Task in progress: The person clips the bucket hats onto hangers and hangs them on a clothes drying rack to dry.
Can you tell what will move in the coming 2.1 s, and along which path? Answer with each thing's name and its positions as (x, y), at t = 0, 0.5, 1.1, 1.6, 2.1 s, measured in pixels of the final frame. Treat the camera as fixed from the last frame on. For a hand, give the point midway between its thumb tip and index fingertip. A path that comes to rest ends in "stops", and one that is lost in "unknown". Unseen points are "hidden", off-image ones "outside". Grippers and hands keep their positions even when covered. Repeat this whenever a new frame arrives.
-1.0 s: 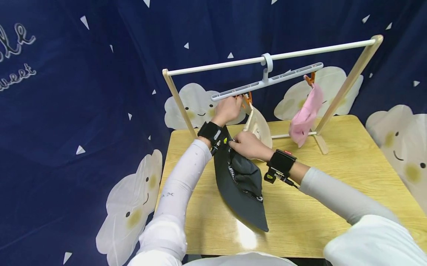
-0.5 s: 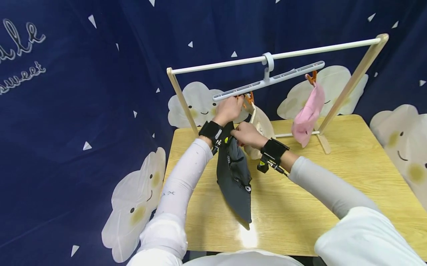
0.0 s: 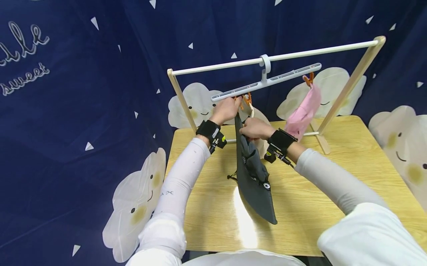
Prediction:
dark gray bucket hat: (254, 171) (260, 171) (261, 166) (245, 163) (243, 161)
right hand: (247, 133) (251, 129) (248, 121) (246, 121) (243, 126)

